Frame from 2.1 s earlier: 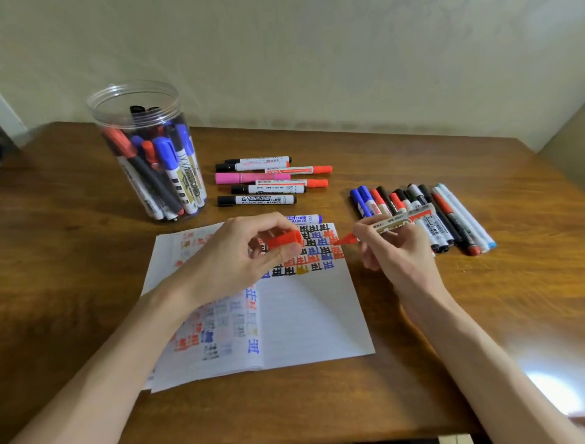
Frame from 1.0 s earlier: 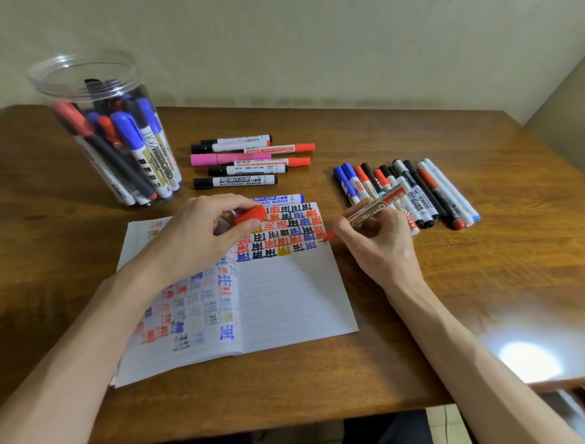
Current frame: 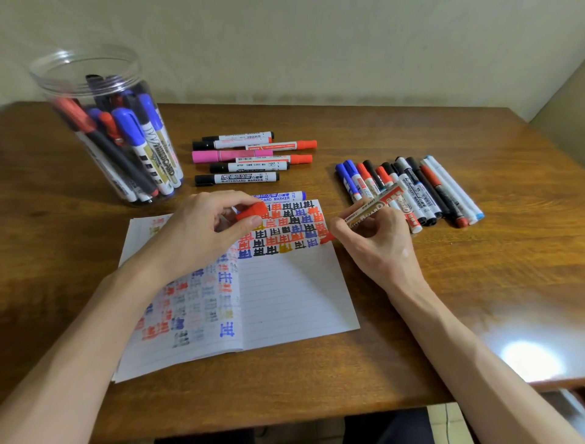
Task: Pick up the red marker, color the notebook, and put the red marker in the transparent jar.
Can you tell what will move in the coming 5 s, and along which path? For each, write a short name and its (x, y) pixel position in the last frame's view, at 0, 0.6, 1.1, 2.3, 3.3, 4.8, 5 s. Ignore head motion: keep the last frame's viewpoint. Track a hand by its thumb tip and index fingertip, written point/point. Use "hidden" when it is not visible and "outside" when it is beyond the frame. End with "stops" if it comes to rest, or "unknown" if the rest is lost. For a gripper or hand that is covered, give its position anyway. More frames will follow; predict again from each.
red marker: (367, 210) (370, 208) (369, 210) (379, 204) (322, 159) (277, 195) (278, 195)
red marker cap: (252, 211) (253, 211) (252, 210) (253, 205) (243, 188) (237, 193) (237, 193)
left hand: (261, 220)/(269, 198) (261, 219)/(267, 197) (260, 219)/(268, 198) (260, 212)/(267, 190) (247, 194)/(247, 180) (238, 196)/(242, 177) (238, 195)/(241, 177)
right hand: (335, 220)/(335, 230) (340, 216)/(338, 227) (338, 218)/(337, 227) (348, 212)/(345, 224) (288, 162)/(288, 176) (287, 194)/(285, 186) (286, 197)/(284, 188)

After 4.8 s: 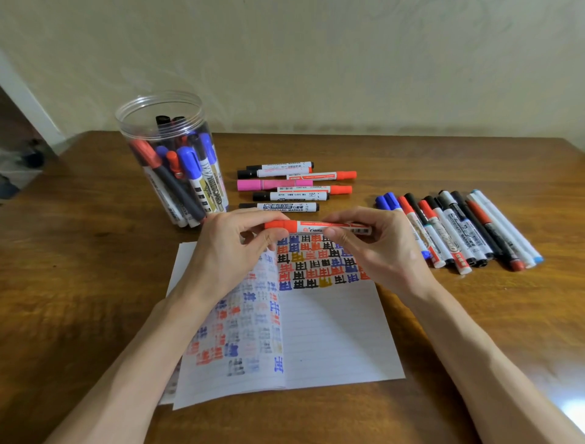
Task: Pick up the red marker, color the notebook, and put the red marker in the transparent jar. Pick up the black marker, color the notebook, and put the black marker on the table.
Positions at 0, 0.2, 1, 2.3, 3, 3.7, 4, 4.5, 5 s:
red marker: (318, 227) (318, 227) (291, 217) hidden (184, 131) stops
red marker cap: (282, 226) (281, 226) (273, 193) hidden hidden hidden hidden hidden hidden
black whiteboard marker: (280, 207) (280, 207) (280, 207) (280, 207) (280, 207) (285, 206) (292, 195) (297, 186) (331, 185)
black marker cap: (247, 206) (247, 206) (247, 206) (247, 206) hidden hidden (262, 202) (266, 200) (290, 205)
left hand: (283, 229)/(286, 211) (283, 229)/(286, 211) (280, 201)/(280, 193) (171, 113)/(168, 133) (289, 185)/(292, 170) (269, 213)/(274, 194) (267, 212)/(269, 191) (273, 201)/(268, 184) (291, 205)/(296, 213)
right hand: (330, 230)/(327, 220) (329, 232)/(327, 222) (307, 230)/(310, 211) (267, 201)/(260, 184) (324, 204)/(325, 188) (314, 204)/(317, 202) (332, 188)/(333, 190) (342, 168)/(333, 176) (314, 184)/(310, 201)

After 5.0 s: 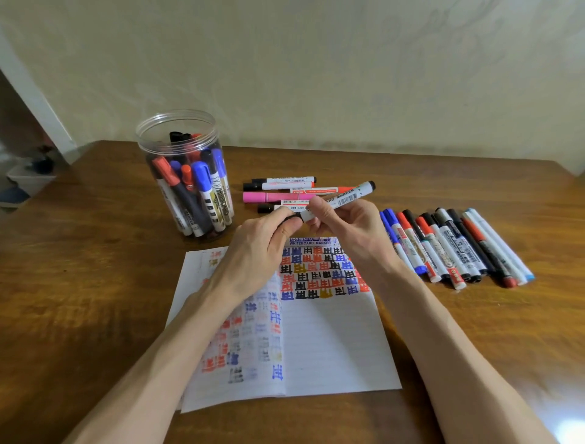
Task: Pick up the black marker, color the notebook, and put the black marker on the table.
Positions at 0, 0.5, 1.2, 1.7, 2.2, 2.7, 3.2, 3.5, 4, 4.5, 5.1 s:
black whiteboard marker: (335, 201) (383, 195) (329, 270) (320, 275) (320, 276) (319, 276) (325, 273) (323, 276) (326, 274) (329, 272) (349, 266)
black marker cap: (294, 218) (277, 234) (252, 256) (251, 255) (251, 255) (251, 256) (250, 255) (251, 255) (250, 255) (251, 255) (277, 262)
left hand: (296, 219)/(300, 226) (286, 233)/(283, 253) (270, 253)/(269, 264) (272, 250)/(270, 259) (272, 249)/(269, 259) (273, 249)/(269, 259) (273, 249)/(269, 260) (272, 248)/(269, 260) (273, 249)/(269, 259) (273, 249)/(269, 259) (283, 270)/(294, 248)
right hand: (318, 199)/(313, 215) (362, 184)/(358, 203) (305, 276)/(305, 285) (297, 279)/(297, 290) (296, 281)/(298, 296) (296, 282)/(298, 296) (300, 278)/(303, 293) (295, 280)/(297, 292) (301, 277)/(302, 293) (304, 278)/(309, 294) (321, 261)/(319, 266)

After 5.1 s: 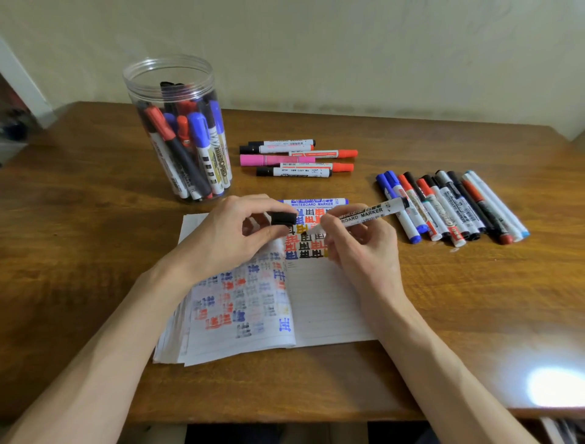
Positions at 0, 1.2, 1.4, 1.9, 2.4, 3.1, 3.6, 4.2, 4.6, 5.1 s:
black whiteboard marker: (358, 218) (318, 208) (315, 205) (320, 212) (319, 216) (384, 204) (384, 201) (397, 207) (409, 212) hidden
black-capped white marker: (293, 172) (293, 172) (293, 172) (293, 172) (293, 172) (299, 171) (296, 180) (328, 193) (337, 191) (344, 192)
black marker cap: (282, 218) (273, 205) (272, 205) (278, 209) (283, 206) (377, 185) (377, 184) hidden hidden hidden
left hand: (287, 229)/(297, 207) (279, 211)/(283, 195) (277, 209)/(279, 198) (284, 208)/(283, 203) (289, 207)/(293, 197) (291, 167)/(299, 150) (294, 179)/(294, 163) (324, 210)/(324, 187) (305, 213)/(308, 200) (306, 210)/(306, 222)
right hand: (326, 219)/(324, 223) (321, 212)/(318, 205) (317, 211)/(315, 202) (320, 214)/(319, 211) (320, 219)/(322, 218) (386, 194)/(397, 189) (386, 193)/(391, 188) (350, 175)/(351, 197) (338, 177)/(325, 204) (329, 185)/(322, 215)

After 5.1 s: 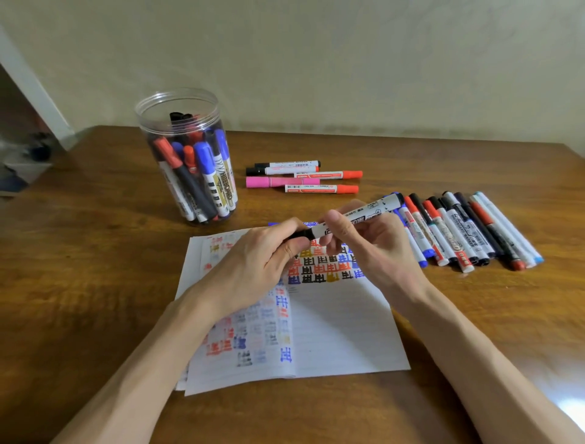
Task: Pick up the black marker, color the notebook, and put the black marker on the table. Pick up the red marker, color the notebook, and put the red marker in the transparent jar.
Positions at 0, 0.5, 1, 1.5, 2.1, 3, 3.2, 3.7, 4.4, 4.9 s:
black-capped white marker: (347, 217) (350, 222) (346, 218) (352, 220) (314, 204) (308, 218) stops
red marker: (322, 189) (322, 189) (322, 189) (322, 189) (322, 189) (322, 189) (324, 188) (327, 186) (347, 202) (354, 215)
red marker cap: (347, 189) (347, 189) (347, 189) (347, 189) (347, 189) (347, 189) (348, 189) (354, 184) (311, 230) (309, 233)
left hand: (308, 237)/(308, 248) (307, 247)/(313, 263) (305, 231)/(291, 251) (307, 238)/(298, 262) (283, 212)/(287, 206) (303, 187)/(305, 171) (310, 187)/(313, 174) (321, 189)/(316, 180) (325, 247)/(326, 220) (311, 237)/(317, 240)
right hand: (331, 213)/(324, 241) (331, 219)/(323, 239) (326, 210)/(329, 252) (334, 218)/(324, 242) (348, 204)/(350, 194) (366, 210)/(358, 201) (368, 210)/(359, 202) (360, 215)/(360, 192) (335, 216)/(337, 212) (330, 215)/(327, 238)

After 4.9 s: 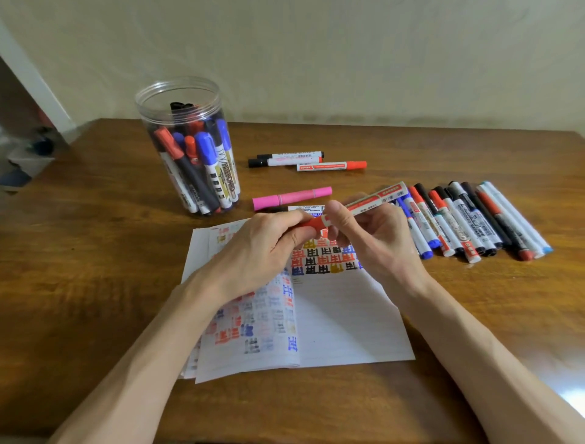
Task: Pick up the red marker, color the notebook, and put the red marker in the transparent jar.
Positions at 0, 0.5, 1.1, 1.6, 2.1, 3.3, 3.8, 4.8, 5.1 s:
red marker: (358, 205) (400, 189) (350, 241) (336, 251) (337, 252) (340, 252) (337, 255) (344, 253) (358, 242)
red marker cap: (313, 223) (283, 225) (272, 240) (268, 237) (268, 236) (269, 236) (269, 236) (269, 235) (275, 230)
left hand: (314, 227)/(320, 231) (289, 231)/(292, 242) (285, 243)/(292, 230) (285, 240)/(287, 229) (286, 240)/(287, 226) (286, 239)/(287, 227) (283, 237)/(286, 227) (284, 237)/(286, 226) (287, 234)/(293, 220)
right hand: (333, 205)/(330, 228) (374, 183)/(370, 220) (322, 250)/(320, 252) (309, 257)/(309, 264) (310, 259)/(310, 269) (312, 257)/(310, 264) (311, 262)/(309, 271) (315, 260)/(313, 266) (329, 242)/(331, 245)

